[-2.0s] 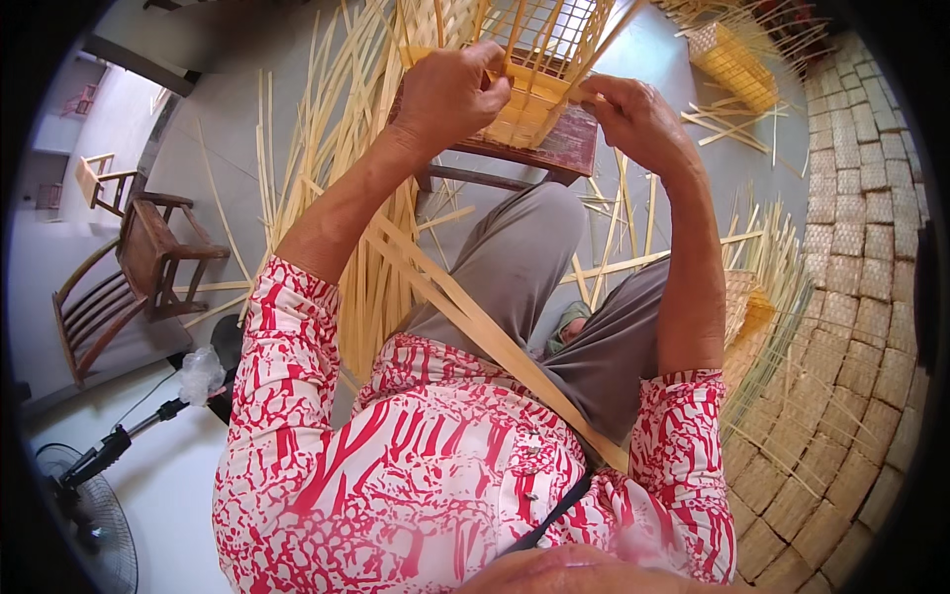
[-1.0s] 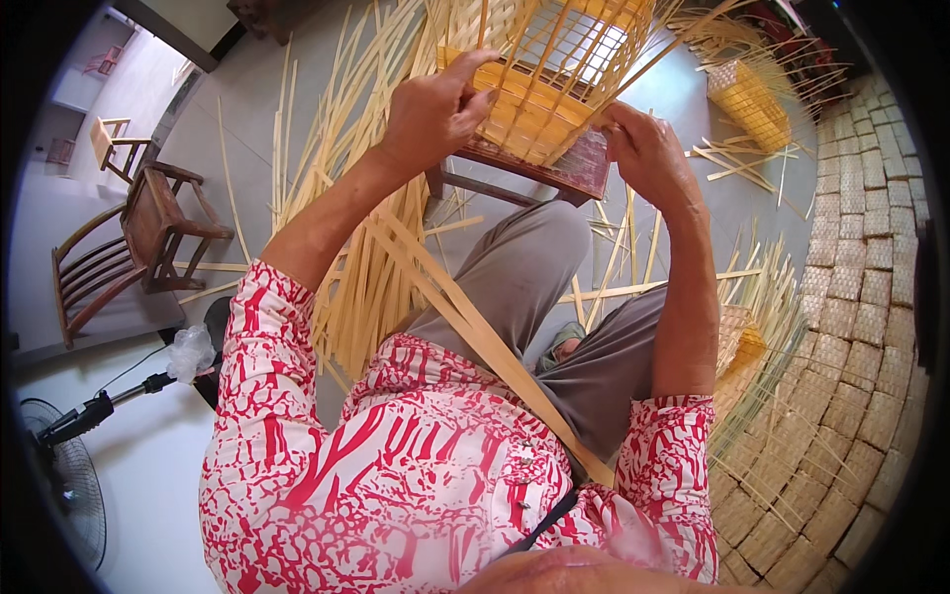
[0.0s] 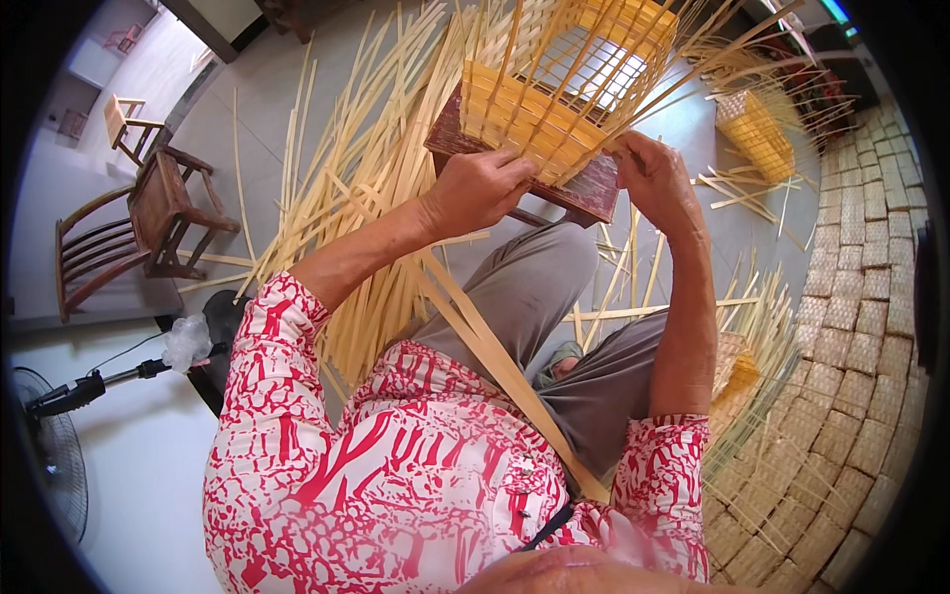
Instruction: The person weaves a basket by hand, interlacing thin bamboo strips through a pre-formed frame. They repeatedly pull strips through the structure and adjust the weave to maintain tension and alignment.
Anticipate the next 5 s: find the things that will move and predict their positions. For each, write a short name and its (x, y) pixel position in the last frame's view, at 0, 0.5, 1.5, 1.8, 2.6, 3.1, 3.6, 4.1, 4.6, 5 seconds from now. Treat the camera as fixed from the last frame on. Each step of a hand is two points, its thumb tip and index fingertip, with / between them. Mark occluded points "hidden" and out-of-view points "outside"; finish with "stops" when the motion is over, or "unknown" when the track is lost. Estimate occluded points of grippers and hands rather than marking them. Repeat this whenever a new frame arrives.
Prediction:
yellow woven bamboo basket: (561, 89) (561, 82) (556, 117) (546, 141) (538, 159) (578, 90) (597, 77) stops
flat bamboo strip: (549, 111) (585, 135) (580, 148) (567, 164) (572, 125) (575, 104) (591, 119) (583, 135) (600, 88) (589, 91)
left hand: (524, 184)/(538, 164) (578, 135)/(599, 109) (565, 152)/(572, 144) (549, 173)/(558, 167) (518, 155)/(547, 127) (505, 106)/(504, 102) (540, 119)/(536, 112) (543, 117)/(547, 104) (536, 100)/(553, 87) (551, 99)/(566, 93)
right hand: (621, 155)/(619, 152) (612, 157)/(605, 140) (596, 162)/(601, 155) (581, 167)/(595, 164) (567, 162)/(593, 153) (620, 129)/(634, 132) (613, 117)/(609, 105) (587, 109)/(569, 101) (599, 105)/(588, 91) (616, 83)/(629, 79)

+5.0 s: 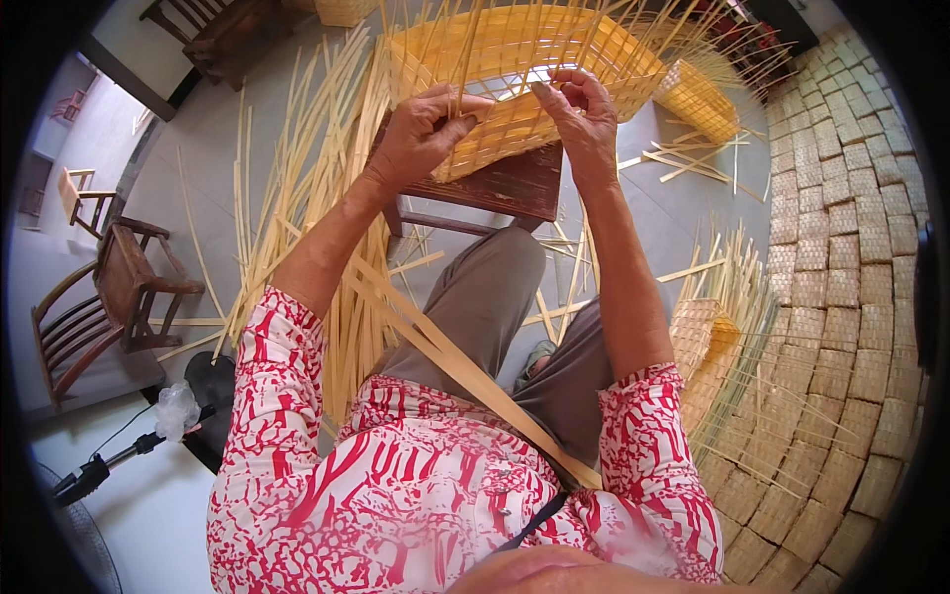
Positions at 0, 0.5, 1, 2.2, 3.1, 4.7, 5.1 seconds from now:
yellow woven bamboo basket: (520, 82) (524, 91) (522, 107) (501, 102) (508, 119) (483, 156) (483, 156)
flat bamboo strip: (512, 101) (523, 96) (518, 91) (475, 96) (479, 120) hidden hidden
long flat bamboo strip: (468, 364) (468, 364) (468, 364) (468, 364) (468, 364) (476, 330) (456, 327)
left hand: (476, 117)/(490, 108) (468, 110)/(485, 98) (461, 101)/(477, 91) (380, 99)/(392, 74) (433, 104)/(447, 87) (405, 294)/(405, 284) (437, 332)/(424, 312)
right hand: (537, 88)/(551, 81) (598, 86)/(576, 84) (567, 89)/(567, 89) (560, 105)/(562, 91) (519, 122)/(524, 124) (533, 377)/(537, 385) (543, 410)/(554, 411)

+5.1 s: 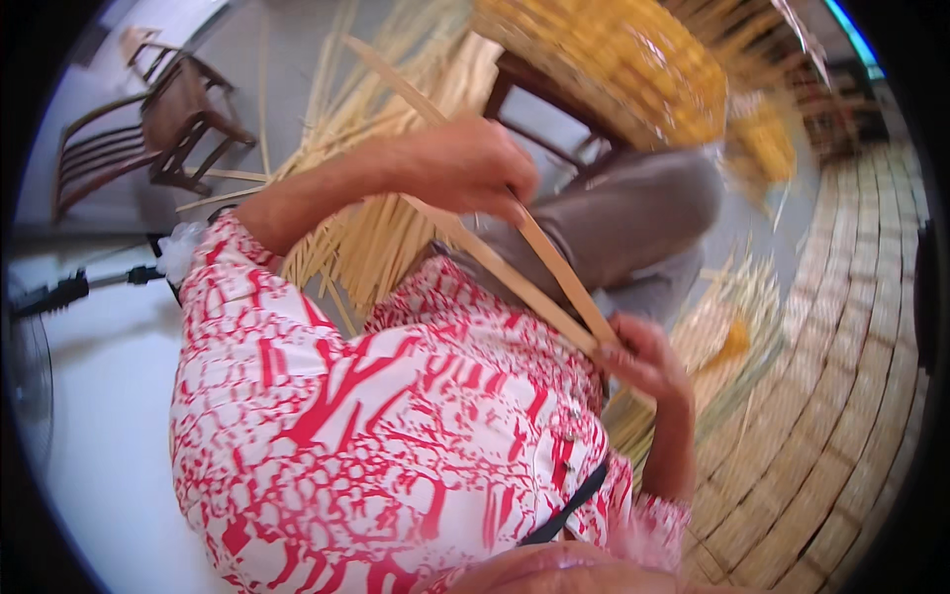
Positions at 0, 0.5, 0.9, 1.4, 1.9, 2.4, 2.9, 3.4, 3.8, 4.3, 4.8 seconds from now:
yellow woven bamboo basket: (609, 62) (609, 62) (609, 62) (609, 62) (609, 62) (609, 62) (622, 34) (604, 23) stops
long flat bamboo strip: (512, 279) (511, 288) (509, 292) (599, 91) (669, 128) (673, 144) (669, 159) (839, 223) (785, 258) (771, 238) (772, 189)
long flat bamboo strip: (527, 230) (519, 227) (515, 203) (535, 264) stops
thin pale bamboo strip: hidden hidden hidden hidden hidden hidden hidden hidden hidden (849, 136) (743, 78)
left hand: (512, 225)/(503, 200) (461, 217)/(457, 199) (480, 289)/(461, 267) (687, 219)/(667, 182) (597, 70)/(574, 53) (396, 49)/(375, 43) (530, 39)/(539, 30) (651, 9)/outside (719, 39)/(722, 4) (791, 126)/(800, 84) (751, 90)/(756, 93)
right hand: (598, 348)/(603, 354) (602, 356)/(604, 361) (611, 324)/(608, 323) (739, 308)/(732, 321) (750, 286)/(768, 297) (736, 170)/(751, 170) (768, 281)/(762, 291) (860, 354)/(860, 344) (859, 300)/(860, 290) (828, 295)/(831, 288) (841, 306)/(837, 291)

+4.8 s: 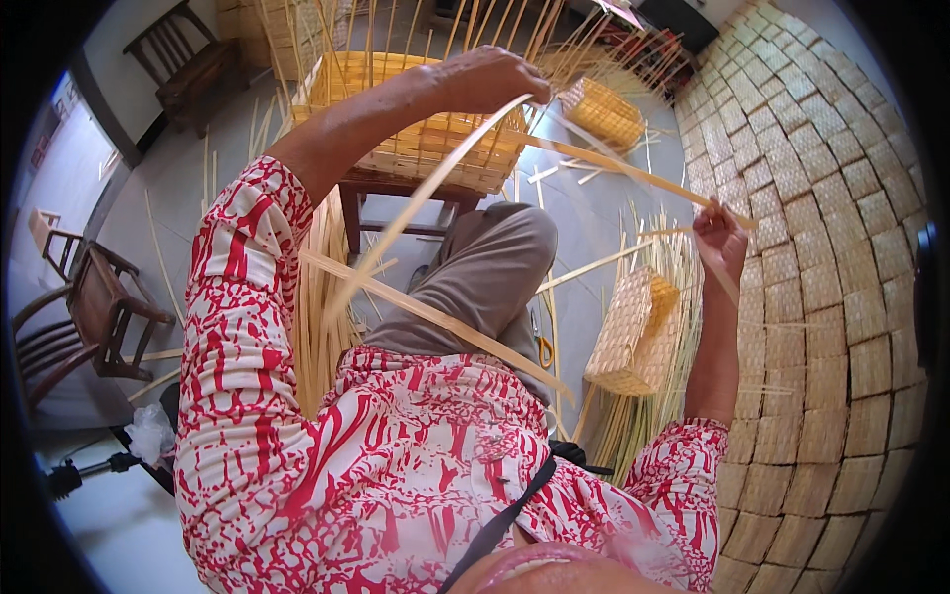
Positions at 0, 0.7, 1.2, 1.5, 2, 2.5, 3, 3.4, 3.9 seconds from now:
yellow woven bamboo basket: (413, 122) (413, 122) (413, 122) (413, 122) (413, 122) (398, 113) (404, 106) (401, 97) (407, 101)
long flat bamboo strip: (609, 163) (543, 134) (522, 135) (515, 136) (505, 135) (472, 143) (473, 146) (450, 147) (441, 156)
left hand: (535, 103)/(543, 102) (486, 53)/(493, 47) (391, 98)/(390, 76) (389, 96)/(390, 91) (381, 102)/(385, 95) (366, 113)/(372, 107) (360, 114)/(369, 106) (436, 146)/(448, 123) (426, 152)/(429, 144)
right hand: (723, 207)/(713, 199) (612, 163)/(604, 156) (604, 174)/(595, 167) (601, 175)/(594, 169) (541, 134)/(548, 127) (502, 155)/(496, 152) (506, 158)/(493, 154) (471, 158)/(461, 153) (453, 164)/(445, 158)

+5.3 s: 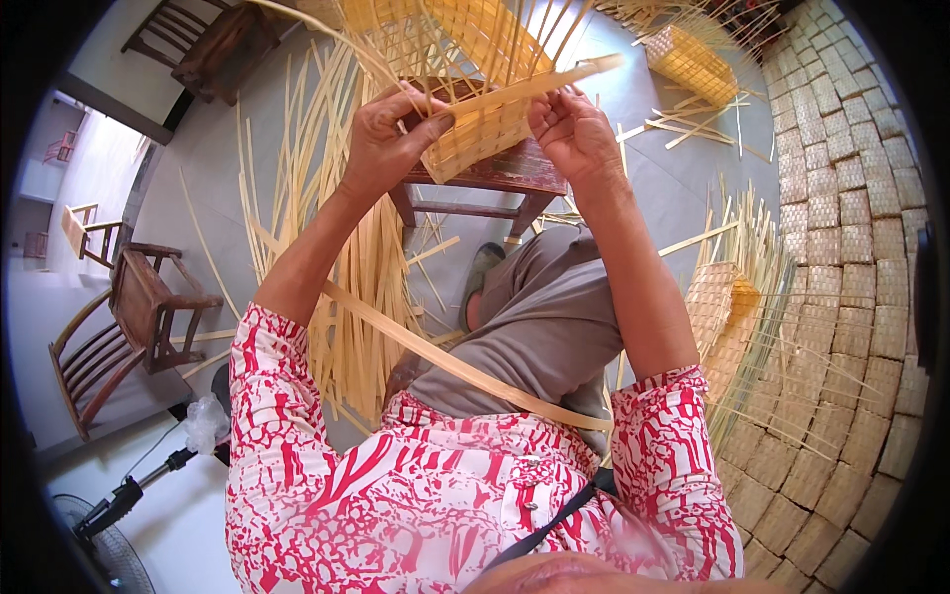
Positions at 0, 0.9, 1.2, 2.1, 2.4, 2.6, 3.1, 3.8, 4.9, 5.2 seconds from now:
yellow woven bamboo basket: (445, 77) (456, 69) (460, 60) (454, 51) (454, 70) (436, 82) (425, 102) (420, 74) (415, 106) (460, 62)
long flat bamboo strip: (512, 92) (578, 200) (591, 199) (567, 55) (525, 56) (458, 82) (431, 102) (501, 143) (427, 124) (519, 50)
left hand: (447, 119)/(445, 112) (452, 124)/(448, 116) (455, 124)/(453, 116) (448, 92)/(442, 91) (411, 96)/(410, 94) (362, 102)/(362, 101) (345, 91)/(338, 78) (429, 129)/(435, 123) (412, 142)/(420, 134) (345, 126)/(356, 111)
right hand: (568, 82)/(552, 78) (547, 60)/(540, 54) (618, 69)/(608, 46) (636, 88)/(623, 83) (601, 64)/(623, 31) (544, 74)/(546, 61) (529, 114)/(519, 104) (463, 143)/(462, 135) (466, 134)/(467, 127) (395, 143)/(405, 111)

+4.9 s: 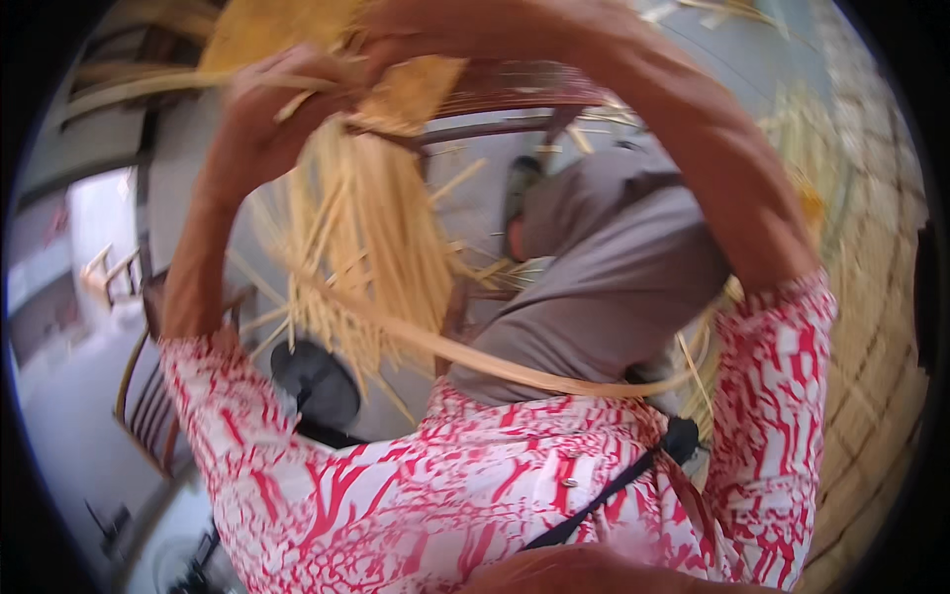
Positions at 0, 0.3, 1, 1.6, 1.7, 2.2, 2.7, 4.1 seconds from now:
yellow woven bamboo basket: (334, 52) outside outside outside outside outside outside (347, 28)
long flat bamboo strip: (349, 70) outside outside (514, 21) (589, 102) (673, 210) outside outside
left hand: (341, 99)/(345, 85) (275, 107)/(279, 87) (311, 56)/(305, 58) (335, 70)/(325, 64) (340, 66)/(330, 59) (322, 72)/(312, 72) (317, 58)/(312, 61) (187, 167)/(172, 158)
right hand: (404, 61)/(405, 50) (323, 108)/(327, 63) outside outside (344, 15)/outside outside outside outside

